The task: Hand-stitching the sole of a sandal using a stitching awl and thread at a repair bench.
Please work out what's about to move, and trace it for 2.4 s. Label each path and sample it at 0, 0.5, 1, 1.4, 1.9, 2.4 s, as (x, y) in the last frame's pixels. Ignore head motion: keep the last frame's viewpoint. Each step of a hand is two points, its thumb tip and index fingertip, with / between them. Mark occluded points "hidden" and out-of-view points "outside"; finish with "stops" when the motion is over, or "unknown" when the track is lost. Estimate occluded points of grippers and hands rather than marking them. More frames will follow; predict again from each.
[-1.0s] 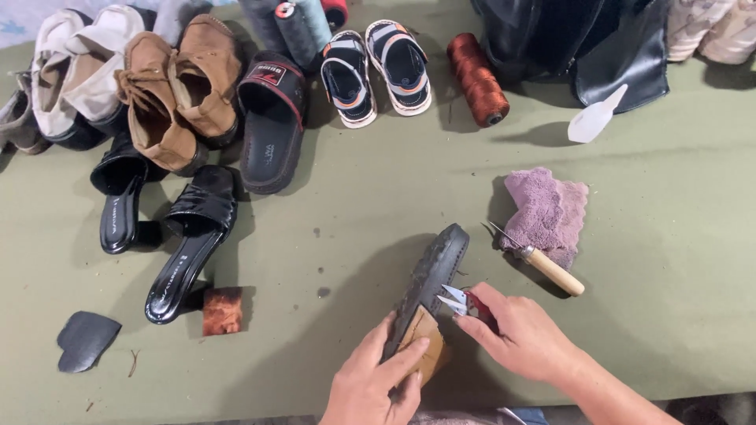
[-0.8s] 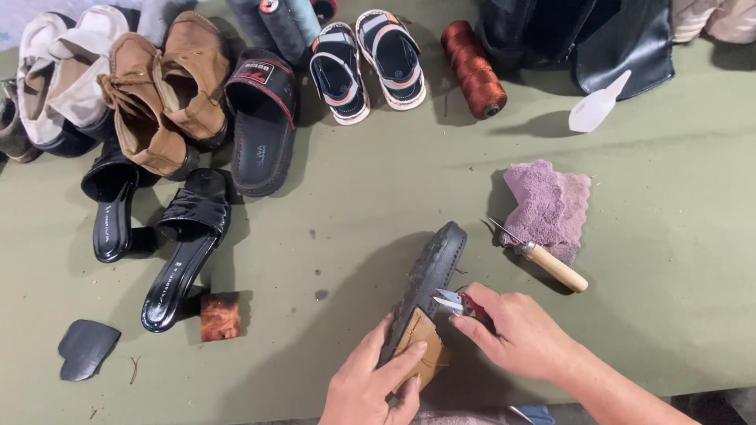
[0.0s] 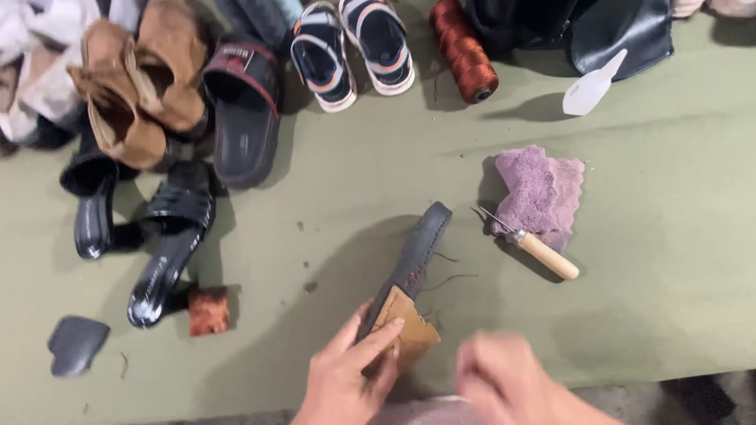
black-soled sandal with tan strap: (408, 289) (420, 301) (416, 299) (411, 319) (378, 320) (376, 328)
red-handled thread snips: (455, 302) (457, 303) (451, 333) (440, 331) (399, 369) (399, 372)
left hand: (390, 350)/(398, 325) (402, 363)/(416, 343) (400, 364)/(411, 342) (388, 306)/(385, 274) (357, 331)/(364, 313) (350, 312)/(343, 331)
right hand: (463, 368)/(468, 388) (453, 315)/(481, 315) (448, 344)/(459, 354) (416, 352)/(421, 321) (381, 395)/(390, 356) (386, 395)/(387, 330)

